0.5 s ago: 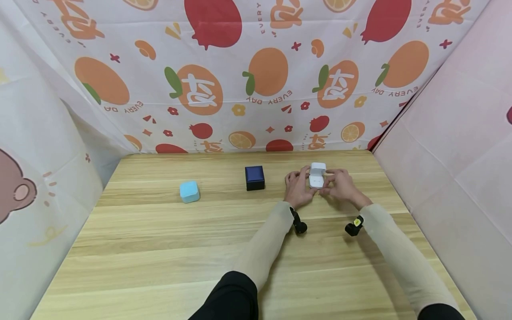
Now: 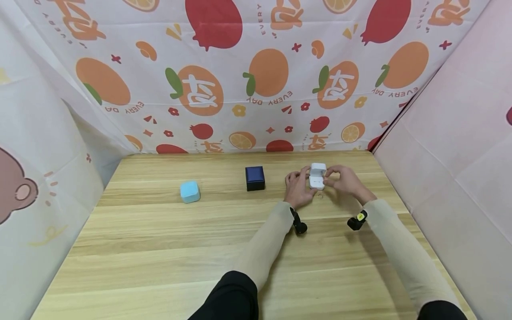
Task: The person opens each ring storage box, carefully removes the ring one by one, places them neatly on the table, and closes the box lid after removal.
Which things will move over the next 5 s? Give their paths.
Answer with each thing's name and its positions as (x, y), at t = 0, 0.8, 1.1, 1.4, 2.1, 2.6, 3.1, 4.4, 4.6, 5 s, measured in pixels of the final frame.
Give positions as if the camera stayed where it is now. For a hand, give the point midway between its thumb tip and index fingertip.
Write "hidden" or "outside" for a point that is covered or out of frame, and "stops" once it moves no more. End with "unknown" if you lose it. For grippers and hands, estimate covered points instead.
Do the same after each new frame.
left hand: (301, 178) (302, 178) (302, 179) (300, 178) (296, 175) (286, 167) (276, 162) (244, 160) (240, 162) (232, 165)
right hand: (313, 180) (313, 174) (313, 172) (312, 170) (309, 157) (304, 154) (297, 150) (268, 152) (263, 153) (254, 157)

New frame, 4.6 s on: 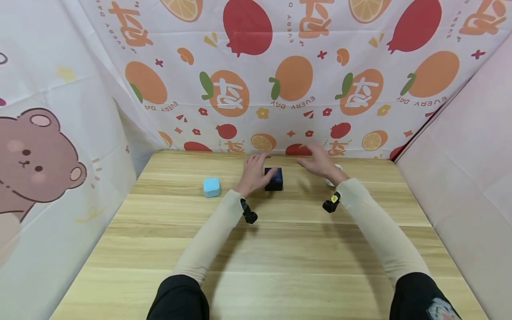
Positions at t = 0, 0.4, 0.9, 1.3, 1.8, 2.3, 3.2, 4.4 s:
left hand: (261, 162) (254, 164) (249, 168) (249, 171) (252, 175) (253, 178) stops
right hand: (283, 154) (275, 157) (268, 161) (265, 167) (264, 172) (263, 176) stops

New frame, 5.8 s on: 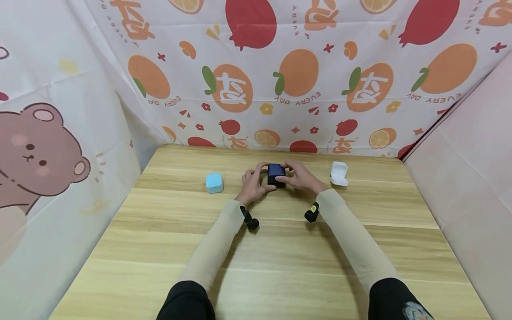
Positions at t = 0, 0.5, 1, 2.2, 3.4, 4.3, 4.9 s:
right hand: (265, 174) (265, 173) (265, 170) (265, 166) stops

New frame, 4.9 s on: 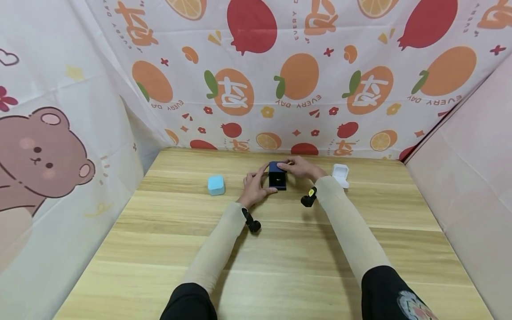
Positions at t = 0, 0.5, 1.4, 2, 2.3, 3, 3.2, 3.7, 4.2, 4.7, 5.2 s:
right hand: (266, 166) (266, 166) (266, 162) (266, 160) (266, 160) (266, 158) (266, 159) (274, 151) (278, 145) (276, 145) (271, 151)

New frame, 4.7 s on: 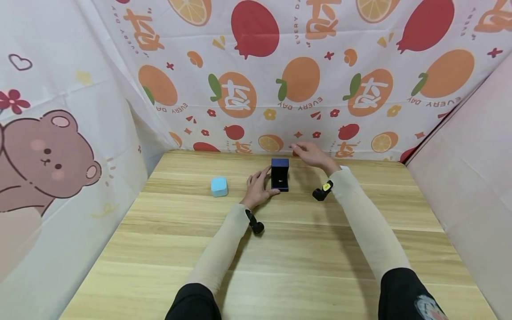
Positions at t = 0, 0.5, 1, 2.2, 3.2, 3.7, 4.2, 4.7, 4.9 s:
right hand: (278, 146) (273, 152) (272, 164) (271, 178) (269, 181) stops

